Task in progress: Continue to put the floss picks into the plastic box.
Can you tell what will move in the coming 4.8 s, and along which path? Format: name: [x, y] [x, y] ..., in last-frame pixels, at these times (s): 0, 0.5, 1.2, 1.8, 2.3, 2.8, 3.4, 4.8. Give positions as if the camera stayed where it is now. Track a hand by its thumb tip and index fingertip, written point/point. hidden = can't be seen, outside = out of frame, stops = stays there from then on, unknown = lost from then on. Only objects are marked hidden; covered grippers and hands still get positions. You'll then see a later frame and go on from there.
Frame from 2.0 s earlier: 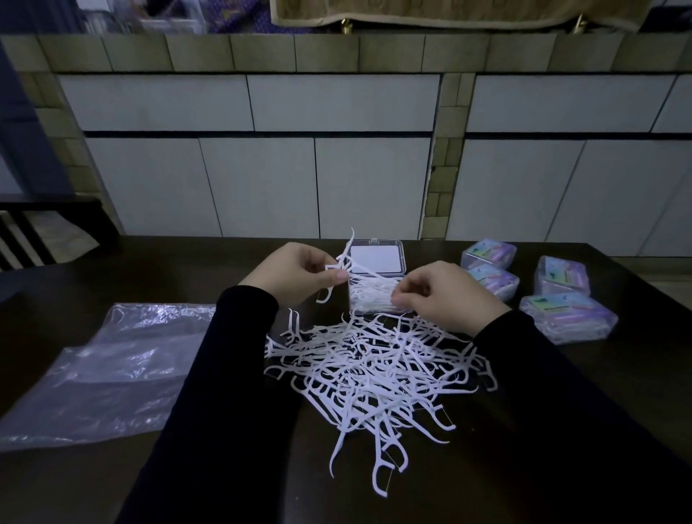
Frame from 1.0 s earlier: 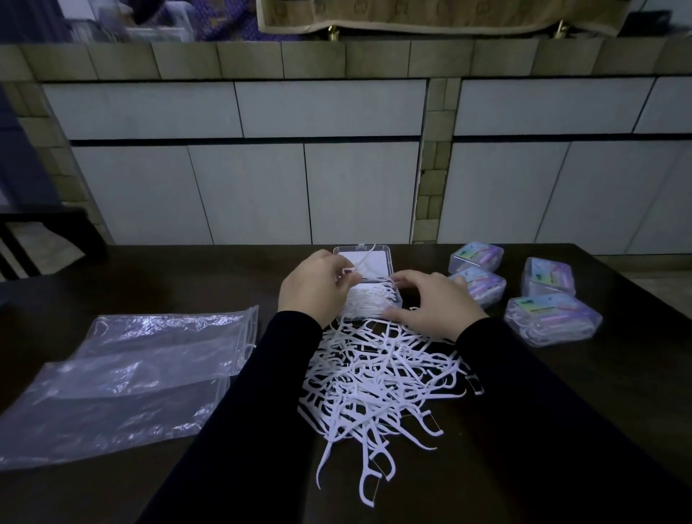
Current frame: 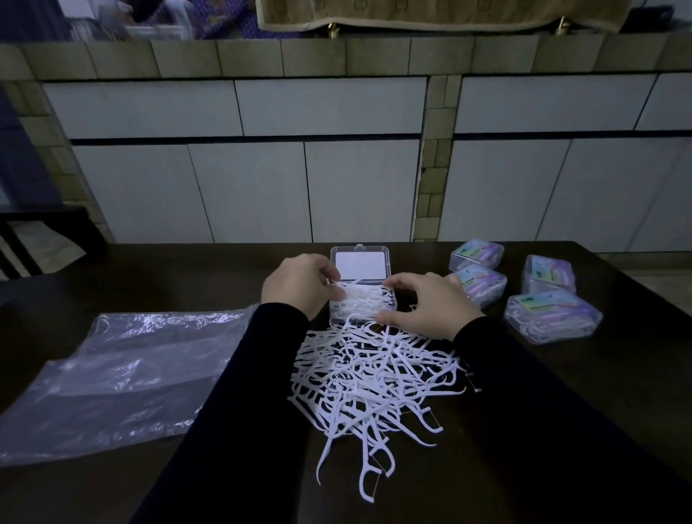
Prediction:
bunch of white floss picks: [350, 288] [348, 286] [351, 292] [355, 288] [359, 285] [350, 278] [353, 268] [360, 279]
left hand: [344, 289]/[337, 279] [331, 280]/[325, 275] [342, 296]/[338, 291] [350, 267]/[349, 277] [367, 292]/[354, 287] [322, 277]/[329, 273] [333, 256]/[339, 248] [348, 265]/[350, 266]

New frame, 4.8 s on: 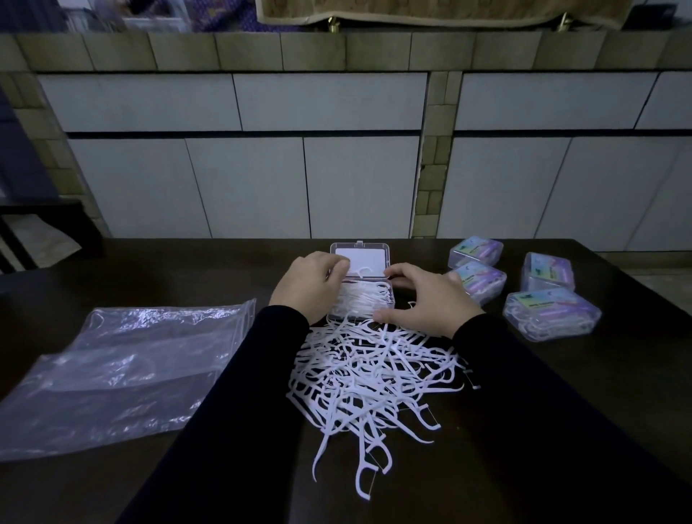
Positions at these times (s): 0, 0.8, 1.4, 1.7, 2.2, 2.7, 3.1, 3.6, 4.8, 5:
bunch of white floss picks: [358, 276] [359, 289] [359, 292] hidden hidden hidden hidden hidden hidden hidden
left hand: [346, 261]/[348, 262] [342, 273]/[355, 280] [340, 276]/[339, 283] [389, 302]/[374, 289] [355, 258]/[349, 274] [355, 282]/[349, 286] [379, 287]/[383, 291] [346, 285]/[344, 278] [347, 341]/[338, 326] [342, 332]/[339, 327]
right hand: [368, 305]/[385, 264] [368, 307]/[384, 265] [368, 307]/[384, 266] [369, 305]/[384, 264] [369, 306]/[383, 266] [368, 306]/[384, 266] [371, 304]/[383, 267] [368, 306]/[383, 267] [360, 335]/[367, 322] [367, 326]/[375, 322]

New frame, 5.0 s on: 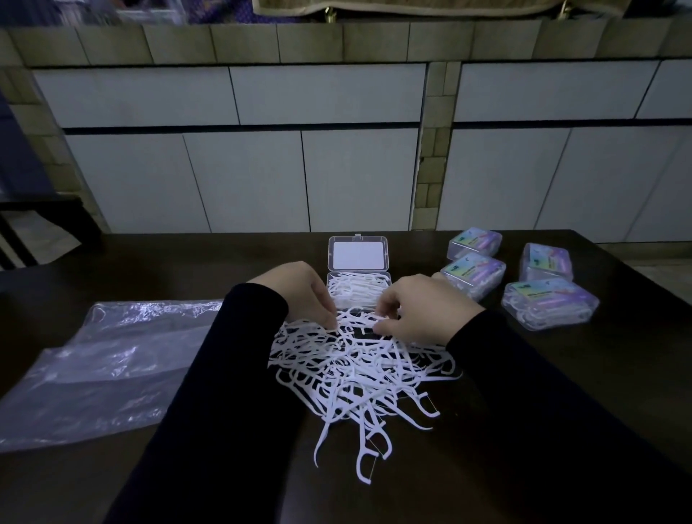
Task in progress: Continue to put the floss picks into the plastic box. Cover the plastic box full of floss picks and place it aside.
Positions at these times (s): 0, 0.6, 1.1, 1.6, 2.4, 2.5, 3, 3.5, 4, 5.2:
clear plastic box with pastel label: [358, 281] [358, 281] [358, 281] [365, 280] [365, 276] [368, 276] [365, 281] [361, 282] [360, 281] [371, 287]
small bunch of white floss picks: [357, 319] [358, 278] [354, 264] [368, 281] [369, 279] [372, 279] [367, 281] [360, 284] [360, 284] hidden
left hand: [342, 323]/[338, 318] [344, 269]/[339, 274] [337, 247]/[337, 252] [366, 262]/[366, 265] [384, 281]/[381, 263] [389, 281]/[391, 262] [376, 277]/[380, 270] [334, 258]/[324, 236] [339, 251]/[329, 225] [358, 292]/[361, 287]
right hand: [367, 317]/[375, 313] [381, 279]/[387, 285] [372, 276]/[374, 278] [374, 298]/[383, 260] [366, 296]/[378, 270] [366, 297]/[375, 270] [369, 301]/[385, 256] [372, 299]/[390, 260] [372, 299]/[390, 258] [375, 296]/[385, 253]

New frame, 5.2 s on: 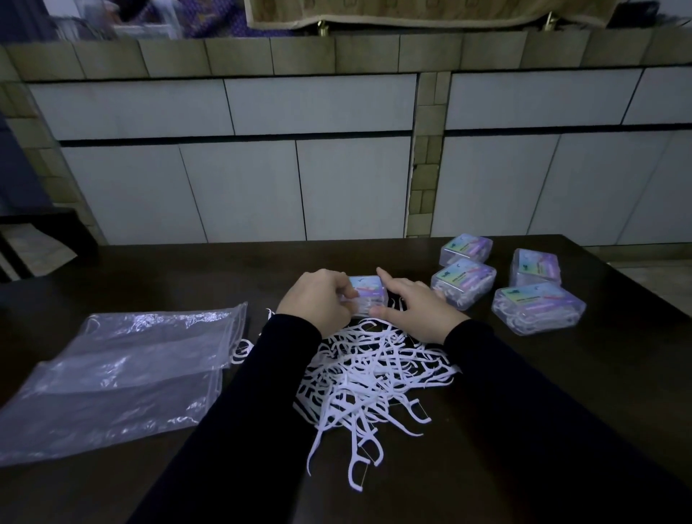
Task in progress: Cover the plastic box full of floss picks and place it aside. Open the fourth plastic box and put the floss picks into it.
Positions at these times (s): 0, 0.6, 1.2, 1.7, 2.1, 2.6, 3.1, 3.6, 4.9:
clear plastic box with pastel label: [535, 268] [535, 268] [544, 263] [548, 242] [463, 248] [356, 294] [353, 289] [356, 292] [342, 284]
left hand: [351, 301]/[354, 296] [381, 264]/[384, 262] [555, 262]/[526, 270] [568, 252]/[533, 236] [451, 245]/[443, 238] [343, 290]/[350, 284] [355, 296]/[352, 266] [374, 270]/[351, 280] [286, 375]/[292, 325]
right hand: [368, 304]/[377, 261] [423, 246]/[425, 227] [560, 263]/[546, 251] [561, 243]/[560, 236] [473, 248]/[487, 237] [365, 295]/[370, 274] [355, 306]/[363, 280] [361, 309]/[368, 278] [381, 309]/[388, 312]

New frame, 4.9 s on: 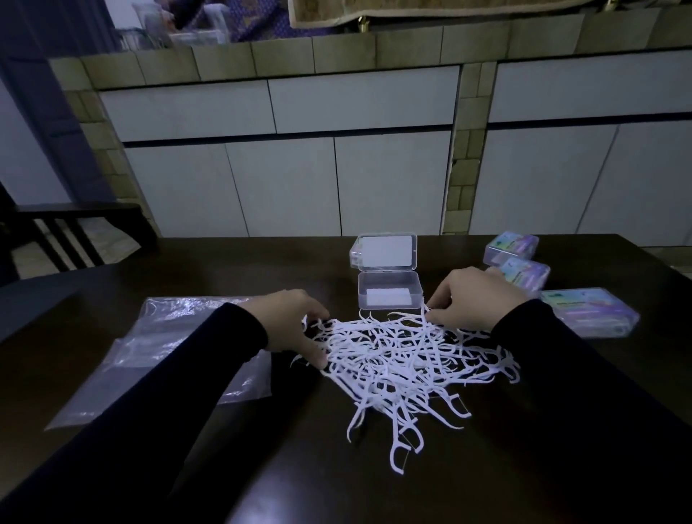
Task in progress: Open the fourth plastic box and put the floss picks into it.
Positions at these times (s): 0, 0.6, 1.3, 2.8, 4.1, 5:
tangled bunch of white floss picks: [373, 330] [369, 332] [372, 329] [384, 254] [389, 272] [379, 286]
left hand: [329, 362]/[333, 316] [369, 361]/[370, 318] [360, 330]/[358, 320] [362, 264]/[360, 269] [389, 278]/[383, 270] [379, 305]/[370, 272]
right hand: [420, 304]/[427, 308] [376, 308]/[378, 294] [379, 321]/[387, 314] [412, 258]/[411, 259] [396, 248]/[397, 252] [380, 274]/[381, 256]

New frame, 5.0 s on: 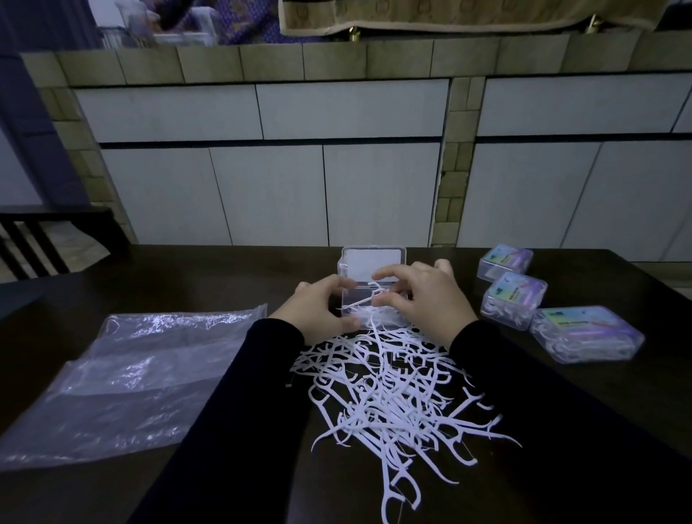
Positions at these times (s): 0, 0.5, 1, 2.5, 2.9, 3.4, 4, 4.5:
tangled bunch of white floss picks: [370, 303] [378, 317] [376, 317] [377, 310] stops
small bunch of white floss picks: hidden hidden hidden hidden [403, 339] [397, 337] [377, 281] [358, 271]
left hand: [369, 323]/[359, 286] [368, 328]/[358, 286] [369, 328]/[358, 286] [368, 292]/[354, 274] [407, 342]/[380, 331] [382, 337]/[379, 334] [358, 260]/[357, 262] [338, 254]/[337, 256]
right hand: [370, 289]/[371, 269] [381, 291]/[374, 281] [374, 289]/[369, 283] [383, 296]/[387, 302] [402, 352]/[398, 318] [406, 334]/[405, 328] [400, 286]/[402, 288] [382, 279]/[380, 273]

